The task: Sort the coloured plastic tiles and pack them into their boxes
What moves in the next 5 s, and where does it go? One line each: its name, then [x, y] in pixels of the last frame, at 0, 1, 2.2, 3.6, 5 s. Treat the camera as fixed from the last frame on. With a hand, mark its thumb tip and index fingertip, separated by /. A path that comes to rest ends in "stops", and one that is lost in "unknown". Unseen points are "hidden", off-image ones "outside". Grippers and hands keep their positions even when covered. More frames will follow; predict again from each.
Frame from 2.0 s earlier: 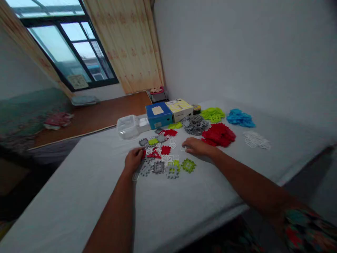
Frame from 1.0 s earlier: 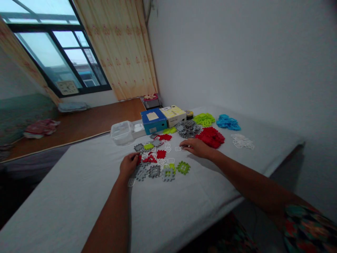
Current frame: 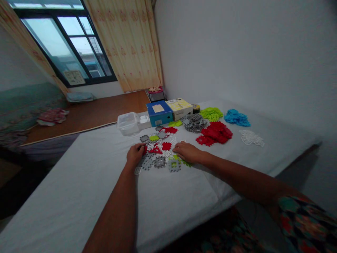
grey square tile: [175, 165] [175, 165] [180, 169] [185, 169] [185, 169]
right hand: [178, 156]/[175, 155] [184, 156]/[183, 151] [181, 178]/[175, 167] [179, 146]/[177, 145] [182, 143]/[180, 143]

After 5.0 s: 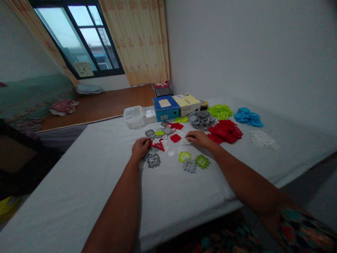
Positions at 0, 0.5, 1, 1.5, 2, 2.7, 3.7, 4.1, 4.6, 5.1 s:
white plastic frame: [186, 139] [188, 139] [188, 141] [260, 133] hidden hidden hidden hidden hidden hidden
white plastic frame: hidden hidden hidden hidden hidden [189, 138] [192, 137] [193, 137] [196, 142] [199, 144]
right hand: [188, 139]/[186, 139] [186, 144]/[185, 141] [186, 146]/[186, 141] [265, 131]/[264, 131] [191, 146]/[187, 144] [196, 145]/[192, 143] unknown

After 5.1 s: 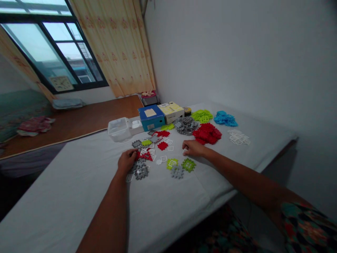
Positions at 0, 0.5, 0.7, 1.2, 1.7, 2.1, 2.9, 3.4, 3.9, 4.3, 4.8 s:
small lime green tile: [146, 143] [146, 143] [146, 143] [146, 143] [146, 143] [146, 143] [146, 143] [153, 148] stops
white plastic frame: [185, 150] [233, 132] hidden hidden hidden hidden hidden hidden hidden hidden hidden
white plastic frame: [164, 159] [164, 159] [164, 159] [164, 158] [180, 150] [235, 132] hidden hidden hidden hidden hidden
left hand: [135, 153]/[137, 150] [135, 152]/[136, 150] [135, 152]/[137, 150] [135, 153]/[138, 151] [135, 153]/[137, 150] [135, 152]/[137, 150] [133, 154]/[137, 149] [135, 153]/[137, 150] [128, 155]/[131, 151] stops
right hand: [185, 155]/[183, 150] [235, 131]/[235, 131] [223, 131]/[222, 129] [165, 162]/[162, 158] [180, 151]/[178, 151] [240, 130]/[238, 131] [153, 152]/[149, 151] [162, 156]/[159, 158] [163, 158]/[158, 153] [167, 150]/[166, 151] [169, 151]/[167, 149]

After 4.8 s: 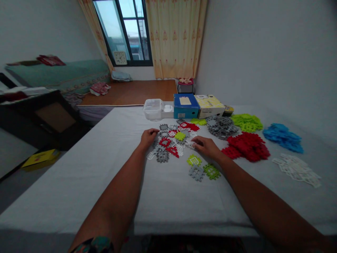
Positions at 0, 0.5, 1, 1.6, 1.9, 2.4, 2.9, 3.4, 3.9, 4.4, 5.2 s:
small red square tile: hidden [198, 147] [201, 149] [205, 151] stops
white plastic frame: [191, 144] [191, 140] [192, 140] [287, 142] [290, 157] hidden hidden hidden hidden hidden hidden
white plastic frame: hidden hidden hidden hidden hidden hidden [191, 146] [210, 138] [290, 160] hidden hidden
right hand: [194, 146]/[191, 142] [197, 140]/[194, 138] [195, 141]/[192, 140] [288, 143]/[287, 141] [295, 154]/[294, 155] [190, 149]/[185, 143] [193, 149]/[189, 146] [216, 138]/[212, 135] [301, 161]/[299, 161] [193, 155]/[189, 151] [191, 145]/[187, 144]

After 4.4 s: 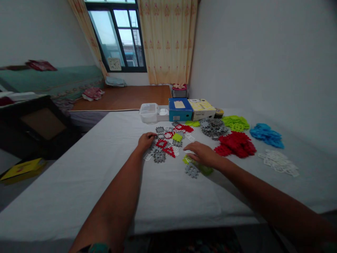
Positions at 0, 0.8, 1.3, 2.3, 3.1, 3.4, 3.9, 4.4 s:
white plastic frame: hidden [187, 146] [189, 150] [205, 140] [267, 154] hidden hidden hidden
right hand: [189, 154]/[185, 151] [187, 146]/[183, 145] [192, 145]/[191, 146] [203, 141]/[202, 141] [270, 140]/[269, 137] [196, 148]/[192, 144] [180, 137]/[176, 134] [180, 150]/[175, 146]

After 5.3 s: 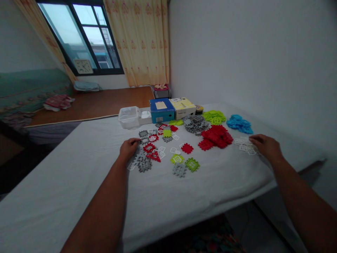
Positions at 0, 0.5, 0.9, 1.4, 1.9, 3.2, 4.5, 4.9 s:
small red square tile: [187, 148] [187, 148] [187, 148] [187, 148] [187, 148] [187, 148] [186, 148] [191, 155]
white plastic frame: hidden [176, 138] [170, 140] [192, 139] [239, 141] hidden hidden hidden
right hand: [251, 138]/[251, 140] [181, 139]/[178, 137] [173, 144]/[168, 141] [189, 141]/[187, 138] [240, 137]/[241, 135] [176, 143]/[176, 139] [186, 150]/[183, 145] [186, 148]/[185, 145]

